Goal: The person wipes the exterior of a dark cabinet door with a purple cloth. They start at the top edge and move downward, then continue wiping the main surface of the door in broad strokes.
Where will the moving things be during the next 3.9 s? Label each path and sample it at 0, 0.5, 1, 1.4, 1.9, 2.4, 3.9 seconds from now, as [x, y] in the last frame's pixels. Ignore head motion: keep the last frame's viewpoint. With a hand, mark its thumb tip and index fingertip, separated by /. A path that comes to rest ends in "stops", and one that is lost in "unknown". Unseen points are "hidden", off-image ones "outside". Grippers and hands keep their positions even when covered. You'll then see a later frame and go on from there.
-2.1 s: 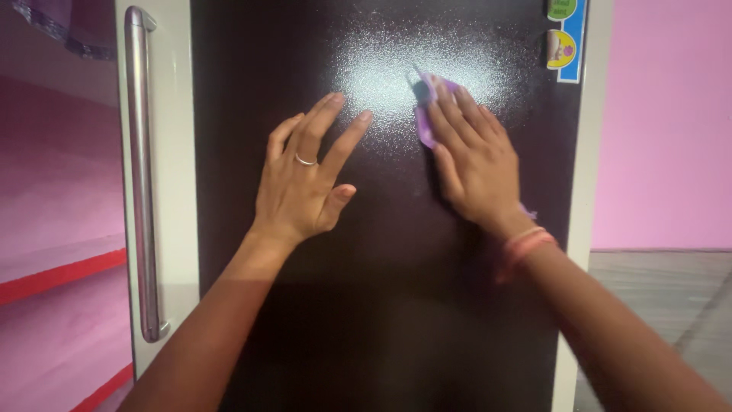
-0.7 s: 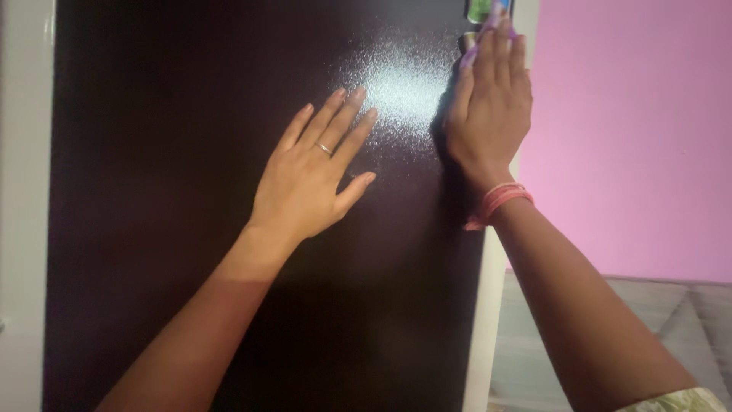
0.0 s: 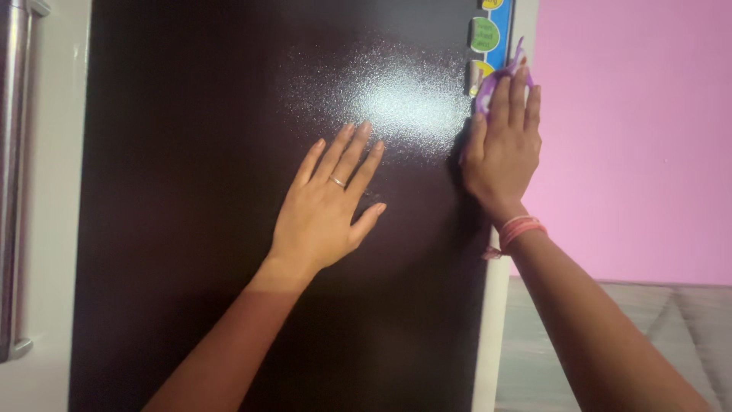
purple floral cloth: [503, 101] [499, 197] [460, 282] [482, 159] [459, 283] [479, 167] [421, 164]
left hand: [385, 204]/[380, 140] [381, 215]/[376, 154] [388, 250]/[366, 181] [396, 266]/[374, 200] [395, 265]/[372, 201] [396, 267]/[373, 204] [309, 288]/[315, 235]
right hand: [479, 114]/[508, 73] [478, 194]/[520, 169] [438, 302]/[462, 256] [474, 166]/[490, 134] [443, 305]/[460, 265] [462, 187]/[478, 148] [389, 164]/[403, 118]

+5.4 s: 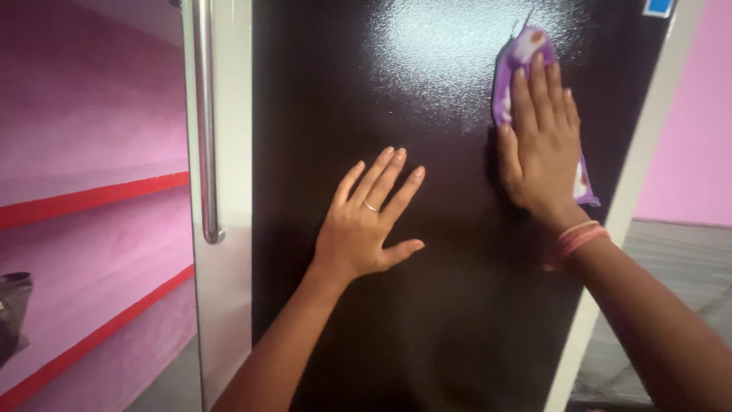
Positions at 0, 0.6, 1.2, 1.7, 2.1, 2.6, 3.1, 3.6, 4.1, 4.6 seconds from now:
purple floral cloth: [540, 119] [442, 220] [385, 185] [456, 114] [407, 152] [366, 166] [385, 183] [313, 190] [270, 144] [272, 182]
left hand: [430, 243]/[420, 170] [371, 221]/[367, 159] [322, 218]/[316, 164] [315, 233]/[314, 176] [332, 200]/[308, 143] [354, 175]/[365, 124] [412, 201]/[384, 144] [335, 196]/[309, 145] [287, 146]/[242, 100] [293, 191]/[258, 140]
right hand: [506, 125]/[525, 70] [416, 253]/[396, 206] [351, 213]/[343, 161] [414, 129]/[425, 67] [349, 183]/[372, 108] [403, 143]/[430, 76] [410, 144]/[428, 83] [406, 138]/[429, 75] [402, 147]/[423, 88] [392, 156]/[416, 99]

